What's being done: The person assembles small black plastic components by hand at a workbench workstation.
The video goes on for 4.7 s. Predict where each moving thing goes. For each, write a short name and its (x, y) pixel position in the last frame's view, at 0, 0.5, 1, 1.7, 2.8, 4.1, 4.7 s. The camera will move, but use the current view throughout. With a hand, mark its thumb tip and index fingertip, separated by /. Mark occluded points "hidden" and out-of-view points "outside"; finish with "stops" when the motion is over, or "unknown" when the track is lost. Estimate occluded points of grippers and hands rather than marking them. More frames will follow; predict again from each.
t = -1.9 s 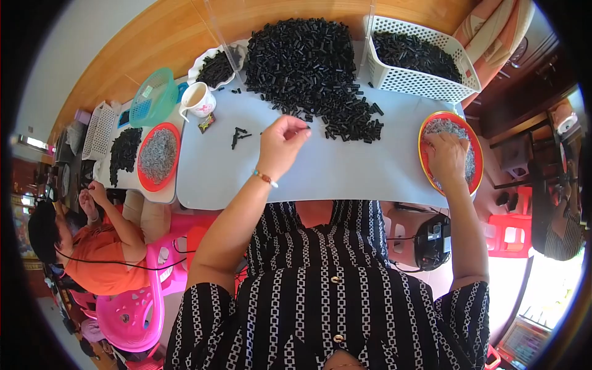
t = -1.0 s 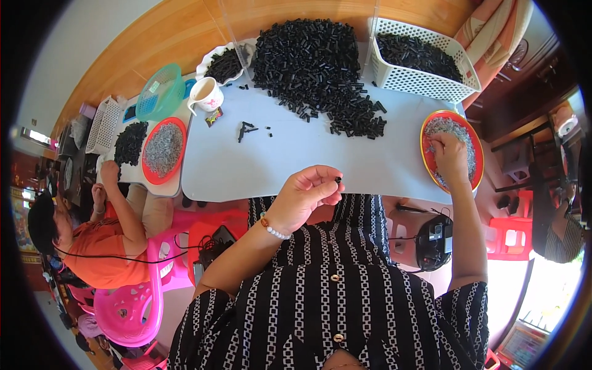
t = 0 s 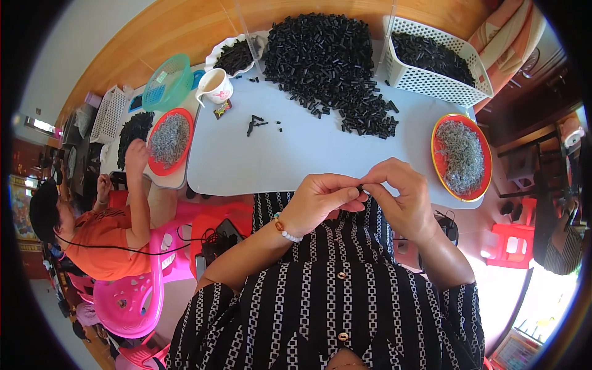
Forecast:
small black plastic tube: (360, 189) (347, 182) (341, 178) (353, 181) (359, 190) (372, 143) hidden
small black plastic cap: hidden hidden hidden (356, 173) (363, 185) (371, 139) hidden
left hand: (353, 189)/(363, 185) (340, 183)/(353, 184) (331, 179)/(347, 175) (342, 182)/(353, 176) (352, 193)/(361, 188) (345, 171)/(354, 167) (303, 105)/(301, 103)
right hand: (373, 186)/(369, 184) (359, 143)/(355, 138) (345, 137)/(348, 138) (362, 171)/(355, 166) (366, 185)/(362, 182) (374, 151)/(372, 132) (442, 99)/(442, 98)

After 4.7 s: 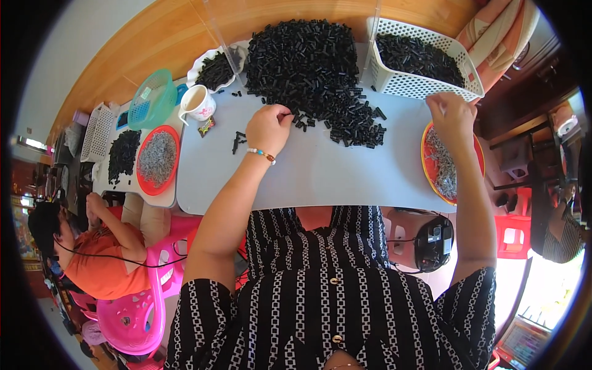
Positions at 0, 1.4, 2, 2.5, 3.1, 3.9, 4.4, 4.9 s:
small black plastic tube: (290, 114) (339, 196) (342, 200) (328, 193) (312, 184) (310, 177) (309, 178) (316, 184)
tiny metal spring: hidden (397, 176) (344, 201) (327, 192) hidden hidden hidden hidden
left hand: (289, 116)/(286, 114) (336, 205)/(342, 186) (339, 207)/(340, 196) (320, 197)/(325, 188) (304, 187)/(311, 178) (303, 181)/(311, 174) (302, 183)/(311, 176) (307, 188)/(317, 179)
right hand: (432, 103)/(432, 101) (401, 180)/(400, 174) (356, 201)/(352, 199) (339, 193)/(332, 187) (313, 127)/(318, 128) (342, 133)/(338, 132) (323, 127)/(322, 130) (330, 144)/(325, 141)

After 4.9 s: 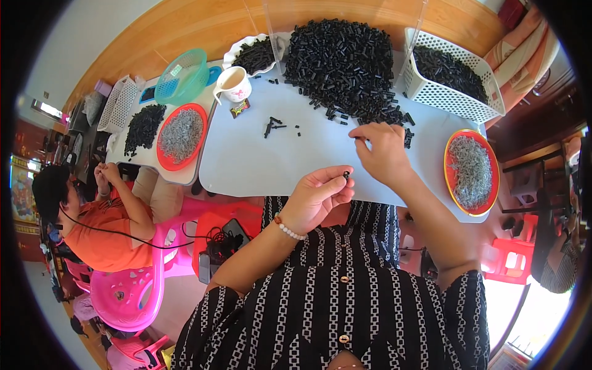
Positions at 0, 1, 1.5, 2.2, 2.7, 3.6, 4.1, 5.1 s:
small black plastic tube: (346, 176) (368, 193) (372, 198) (371, 208) hidden hidden hidden hidden
small black plastic cap: (359, 138) (372, 188) (374, 192) (372, 203) hidden hidden hidden hidden
small black plastic cap: hidden hidden hidden hidden hidden (357, 157) (363, 184) (350, 154)
left hand: (337, 178)/(347, 171) (358, 195)/(369, 190) (359, 200)/(370, 195) (362, 203)/(378, 197) (333, 142)/(334, 135) (356, 161)/(360, 155) (360, 192)/(368, 177) (337, 116)/(340, 115)
right hand: (361, 141)/(357, 138) (381, 188)/(373, 185) (378, 203)/(371, 187) (377, 209)/(366, 192) (465, 81)/(468, 59) (451, 160)/(452, 158) (451, 162)/(450, 163) (433, 175)/(435, 172)

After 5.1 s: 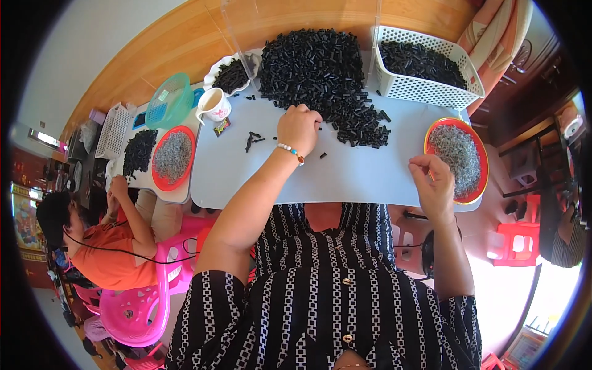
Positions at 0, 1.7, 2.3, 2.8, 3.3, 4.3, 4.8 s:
small black plastic cap: (323, 155) (323, 155) (323, 155) (323, 155) (331, 159) (344, 185) (345, 185)
small black plastic tube: hidden (354, 193) (355, 193) (318, 180) (314, 179) (345, 186) (347, 186)
tiny metal spring: (408, 163) (361, 189) (359, 190) hidden hidden hidden hidden
left hand: (315, 123)/(318, 121) (340, 195)/(353, 186) (342, 196)/(351, 190) (309, 182)/(320, 179) (303, 181)/(315, 174) (332, 191)/(345, 181) (336, 190)/(348, 180)
right hand: (413, 168)/(414, 165) (366, 195)/(368, 188) (373, 190)/(369, 190) (360, 163)/(353, 154) (338, 162)/(333, 156) (354, 178)/(357, 174) (353, 175)/(358, 176)

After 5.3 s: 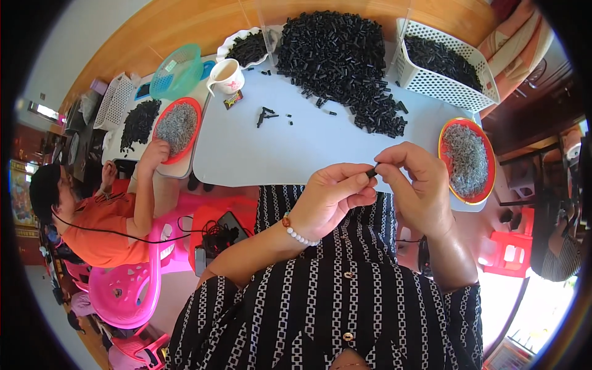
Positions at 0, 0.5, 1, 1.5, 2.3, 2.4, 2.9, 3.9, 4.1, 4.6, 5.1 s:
small black plastic cap: (376, 168) (380, 168) (375, 171) (375, 165) (369, 175) (366, 177) (395, 117) hidden hidden hidden hidden
small black plastic tube: (371, 173) (372, 173) (370, 175) (371, 171) (368, 183) (367, 184) (394, 123) hidden hidden hidden hidden
small black plastic tube: hidden hidden hidden hidden hidden hidden hidden (311, 100) (317, 117) (358, 165) (365, 176)
tiny metal spring: hidden hidden hidden hidden hidden hidden hidden hidden hidden (382, 168) (370, 176)
left hand: (356, 176)/(368, 166) (357, 179)/(369, 169) (358, 179)/(368, 170) (356, 171)/(370, 165) (355, 178)/(366, 184) (354, 178)/(364, 185) (352, 149)/(357, 141) (308, 101)/(306, 100) (314, 116)/(316, 114) (348, 166)/(362, 158) (350, 169)/(363, 167)
right hand: (383, 167)/(384, 161) (385, 171)/(386, 164) (385, 168)/(385, 165) (372, 183)/(380, 162) (369, 189)/(372, 168) (366, 191)/(368, 169) (401, 129)/(404, 113) (448, 146)/(446, 144) (451, 145)/(453, 144) (392, 168)/(393, 161) (378, 183)/(379, 179)

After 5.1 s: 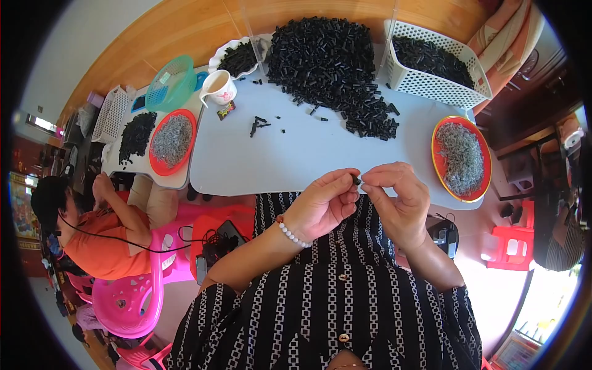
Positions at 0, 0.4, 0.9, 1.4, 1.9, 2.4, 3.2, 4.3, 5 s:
small black plastic tube: (356, 180) (357, 179) (346, 179) (345, 177) (363, 177) (363, 183) (366, 186) stops
small black plastic cap: (324, 119) (324, 119) (324, 119) (327, 125) (374, 163) (366, 178) (370, 183) (369, 175) (369, 177)
left hand: (341, 175)/(354, 172) (345, 177)/(357, 174) (334, 178)/(343, 174) (335, 181)/(347, 171) (351, 181)/(364, 171) (347, 182)/(363, 182) (354, 179)/(364, 190) (354, 178)/(366, 181) (356, 182)/(369, 186)
right hand: (369, 187)/(369, 183) (370, 184)/(367, 179) (353, 138)/(346, 128) (332, 129)/(331, 127) (378, 165)/(374, 153) (373, 180)/(371, 171) (374, 181)/(379, 177) (363, 192)/(371, 169) (365, 189)/(371, 170)

